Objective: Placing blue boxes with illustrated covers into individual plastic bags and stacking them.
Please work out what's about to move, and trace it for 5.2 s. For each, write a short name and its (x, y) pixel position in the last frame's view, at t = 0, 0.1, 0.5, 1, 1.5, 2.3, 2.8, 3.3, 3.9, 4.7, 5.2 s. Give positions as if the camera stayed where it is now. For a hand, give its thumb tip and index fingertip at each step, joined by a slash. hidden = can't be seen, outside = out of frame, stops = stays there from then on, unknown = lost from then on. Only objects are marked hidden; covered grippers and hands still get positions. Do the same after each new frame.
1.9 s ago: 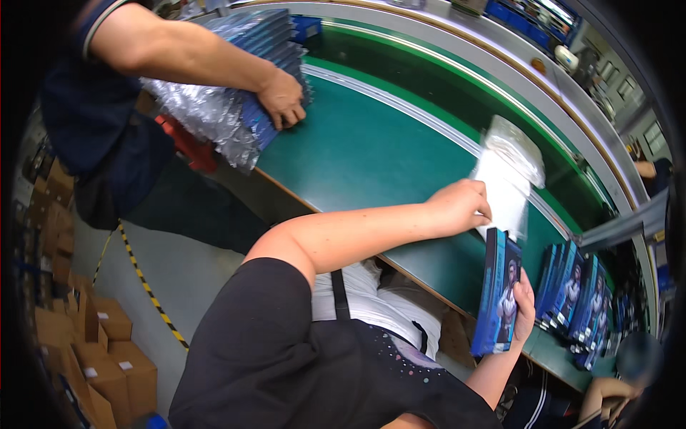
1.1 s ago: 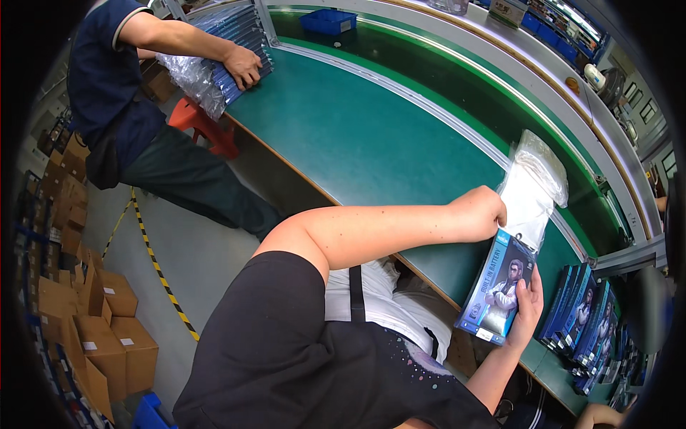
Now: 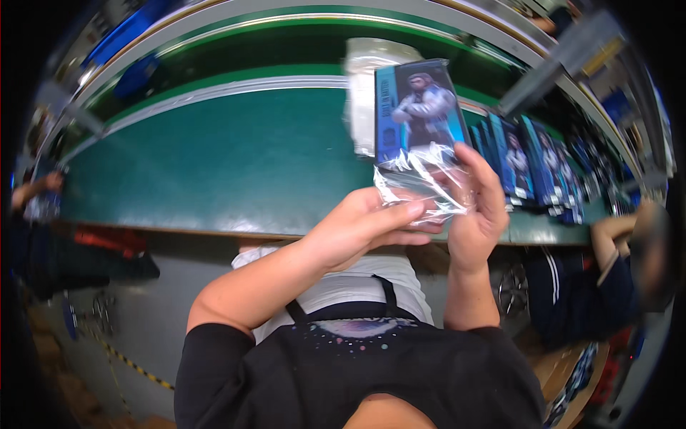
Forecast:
blue illustrated box: (416, 113) (452, 168) (319, 146) (239, 143) (239, 143) (239, 143) (239, 143) (239, 143) (239, 143) (239, 143) hidden
blue illustrated box: (512, 159) (512, 159) (512, 159) (539, 132) (460, 187) (410, 204) (407, 211) (401, 211) (386, 200) (409, 209) (241, 134)
clear plastic bag: (419, 145) (455, 188) (319, 157) (238, 155) (238, 155) (238, 155) (238, 155) (238, 155) (238, 155) (238, 155) hidden
clear plastic bag: hidden hidden hidden hidden (447, 107) (429, 111) (400, 119) (390, 114) (373, 146) (401, 218) (240, 143)
left hand: (411, 199)/(425, 196) (416, 191)/(429, 201) (341, 165)/(346, 136) (382, 151)/(395, 130) (422, 142)/(432, 131) (408, 141)/(410, 140) (380, 147)/(383, 145) (357, 155)/(374, 141) (352, 161)/(351, 146) (378, 180)/(401, 193) (246, 153)/(245, 127)
right hand: (449, 190)/(460, 150) (493, 187)/(492, 173) (460, 170)/(471, 132) (538, 148)/(562, 138) (506, 171)/(487, 165) (463, 183)/(440, 153) (431, 189)/(423, 160) (417, 191)/(425, 156) (396, 181)/(405, 185) (419, 194)/(410, 171) (487, 120)/(501, 108)

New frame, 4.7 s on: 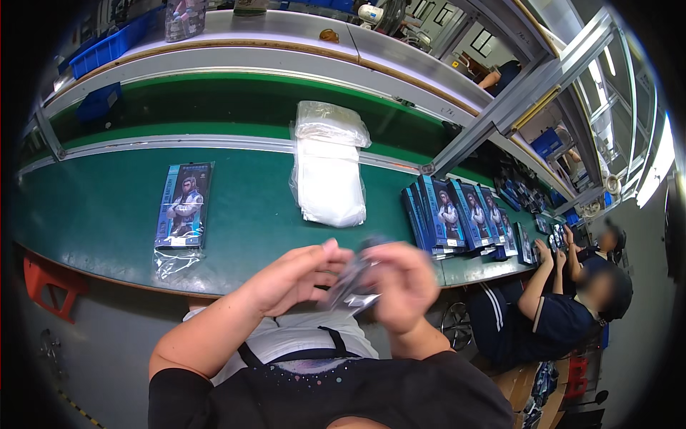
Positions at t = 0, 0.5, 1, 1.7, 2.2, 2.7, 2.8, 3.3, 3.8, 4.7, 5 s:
blue illustrated box: (357, 273) (190, 191) (179, 201) (179, 201) (179, 201) (179, 201) (179, 201) (179, 201) (179, 201) hidden hidden
blue illustrated box: (444, 212) (444, 212) (433, 204) (377, 260) (355, 267) (348, 264) (348, 264) (309, 232) (405, 223) (182, 195) (175, 195)
clear plastic bag: (353, 284) (190, 201) (175, 217) (175, 217) (175, 217) (175, 217) (175, 217) (175, 217) (175, 217) hidden hidden
clear plastic bag: hidden hidden (346, 187) (342, 182) (339, 180) (329, 178) (325, 176) (284, 134) (404, 231) (177, 211) (172, 209)
left hand: (335, 255)/(353, 263) (203, 218)/(203, 191) (315, 226)/(328, 213) (340, 207)/(342, 202) (325, 203)/(328, 202) (306, 224)/(328, 208) (303, 236)/(328, 223) (293, 151)/(300, 154) (377, 184)/(390, 203) (200, 219)/(193, 186) (324, 216)/(341, 199)
right hand: (373, 269)/(368, 252) (427, 189)/(441, 175) (421, 207)/(443, 195) (411, 228)/(385, 214) (381, 237)/(362, 226) (363, 238)/(363, 225) (364, 236)/(366, 233) (327, 227)/(333, 188) (449, 201)/(450, 187) (434, 210)/(451, 193) (424, 215)/(450, 196)

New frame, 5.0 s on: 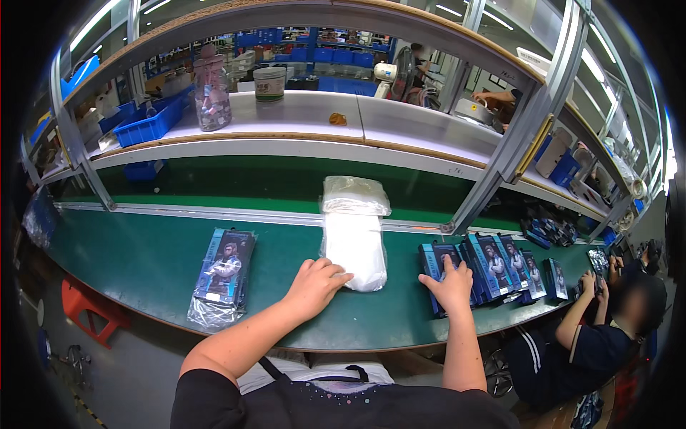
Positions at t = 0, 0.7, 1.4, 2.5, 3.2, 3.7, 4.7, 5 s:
blue illustrated box: (443, 270) (394, 320) (369, 314) (372, 317) (388, 301) (447, 250) (276, 255) (271, 261)
blue illustrated box: hidden (450, 274) (450, 274) (450, 274) (450, 274) (450, 274) (440, 269) (417, 278)
clear plastic bag: (355, 250) (356, 244) (363, 248) (372, 251) (404, 258) (460, 266) (284, 265) (281, 274)
left hand: (337, 287)/(348, 273) (349, 272)/(351, 268) (336, 270)/(340, 268) (339, 270)/(341, 268) (372, 269)/(375, 266) (416, 296)/(418, 290) (282, 277)/(283, 257) (352, 284)/(360, 275)
right hand: (424, 279)/(450, 258) (404, 298)/(386, 287) (378, 295)/(374, 277) (383, 297)/(374, 282) (402, 289)/(414, 299) (443, 289)/(452, 265) (427, 286)/(452, 264) (409, 294)/(432, 269)

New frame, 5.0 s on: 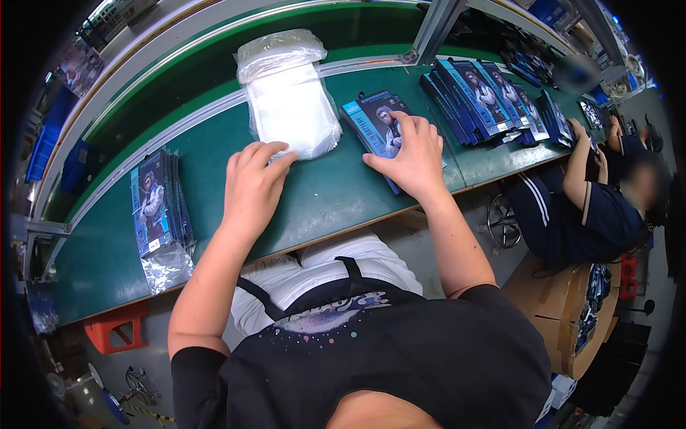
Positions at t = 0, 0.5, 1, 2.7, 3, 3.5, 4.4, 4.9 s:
blue illustrated box: (386, 131) (406, 155) (323, 204) (354, 175) (137, 184) (145, 213) stops
blue illustrated box: hidden (415, 136) (415, 136) (415, 136) (415, 136) (391, 142) (338, 203) (324, 208)
clear plastic bag: (294, 113) (299, 112) (294, 109) (345, 186) (138, 195) (152, 230) stops
clear plastic bag: hidden hidden hidden hidden hidden (297, 121) (290, 109) (263, 119)
left hand: (280, 171)/(286, 155) (284, 161)/(293, 148) (276, 155)/(280, 144) (291, 176)/(324, 163) (162, 216)/(142, 183) (280, 184)/(286, 159) (263, 159)/(267, 153) (253, 181)/(257, 168)
right hand: (373, 157)/(399, 114) (425, 138)/(375, 142) (327, 171)/(304, 155) (329, 246)/(306, 236) (368, 146)/(376, 111) (379, 139)/(407, 114) (336, 178)/(312, 155) (322, 189)/(325, 150)

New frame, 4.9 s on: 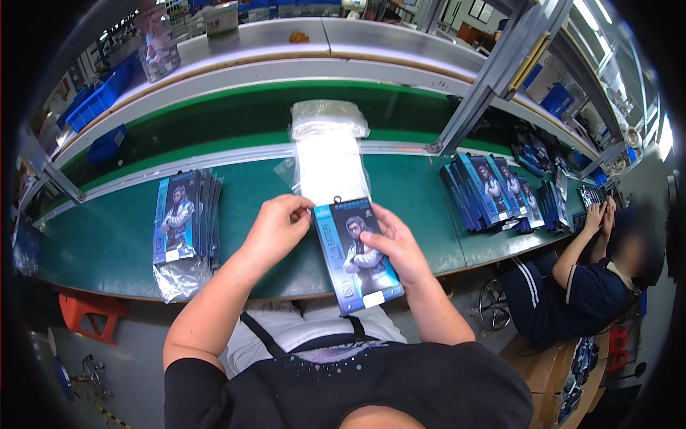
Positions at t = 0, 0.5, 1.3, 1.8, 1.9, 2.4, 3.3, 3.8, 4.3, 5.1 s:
blue illustrated box: (357, 254) (353, 255) (389, 180) (316, 216) (239, 179) (177, 192) (180, 198) stops
blue illustrated box: (486, 189) (486, 189) (486, 189) (486, 189) (486, 189) (470, 181) (421, 208) (392, 252) (367, 254) (372, 235)
clear plastic bag: (327, 172) (333, 198) (386, 205) (307, 230) (232, 193) (178, 207) (186, 214) stops
clear plastic bag: hidden hidden hidden hidden hidden hidden (356, 179) (345, 177) (342, 174) (360, 166)
left hand: (305, 218)/(310, 209) (316, 237)/(320, 225) (360, 258)/(383, 240) (286, 255)/(286, 207) (221, 245)/(214, 194) (212, 211)/(194, 191) (335, 207)/(336, 200) (333, 203)/(331, 199) (315, 205)/(318, 201) (322, 201)/(325, 197)
right hand: (362, 238)/(365, 209) (360, 237)/(365, 227) (409, 235)/(425, 196) (363, 286)/(354, 277) (423, 223)/(423, 214) (455, 188)/(484, 165) (426, 207)/(432, 191) (413, 224)/(389, 210) (375, 228)/(360, 211) (378, 217)/(370, 192)

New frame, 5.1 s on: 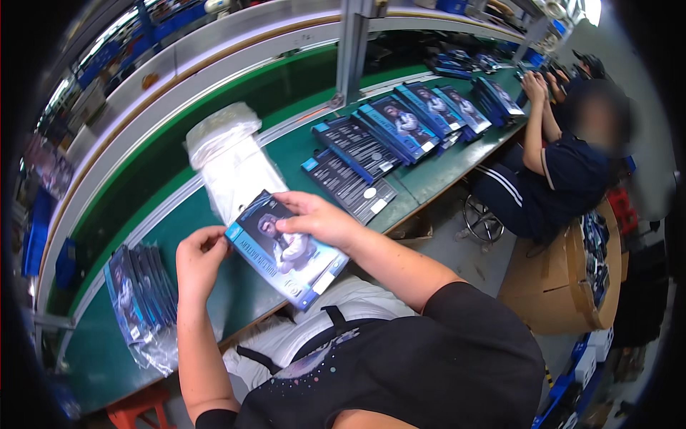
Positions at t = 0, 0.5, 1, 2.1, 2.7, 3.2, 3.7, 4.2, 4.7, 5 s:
blue illustrated box: (286, 249) (295, 255) (273, 271) (130, 273) (124, 308) stops
blue illustrated box: (357, 147) (357, 147) (357, 147) (357, 147) (353, 117) (336, 254) (303, 266) (289, 253) (287, 265) (297, 257)
clear plastic bag: (242, 184) (253, 186) (219, 221) (139, 289) (131, 322) stops
clear plastic bag: hidden hidden hidden hidden (238, 212) (230, 211) (236, 206) (231, 215) stops
left hand: (224, 240)/(226, 233) (232, 246)/(232, 231) (220, 240)/(235, 227) (136, 325)/(101, 293) (181, 290)/(167, 266) (237, 246)/(238, 235) (225, 243)/(229, 239) (232, 261)/(234, 235) (223, 250)/(215, 232) (218, 245)/(218, 236)
right hand: (278, 231)/(264, 205) (288, 237)/(285, 202) (272, 261)/(279, 250) (276, 233)/(265, 203) (354, 135)/(355, 123) (318, 236)/(293, 224) (284, 249)/(266, 232) (277, 240)/(276, 221) (272, 252)/(269, 232) (282, 246)/(278, 219)

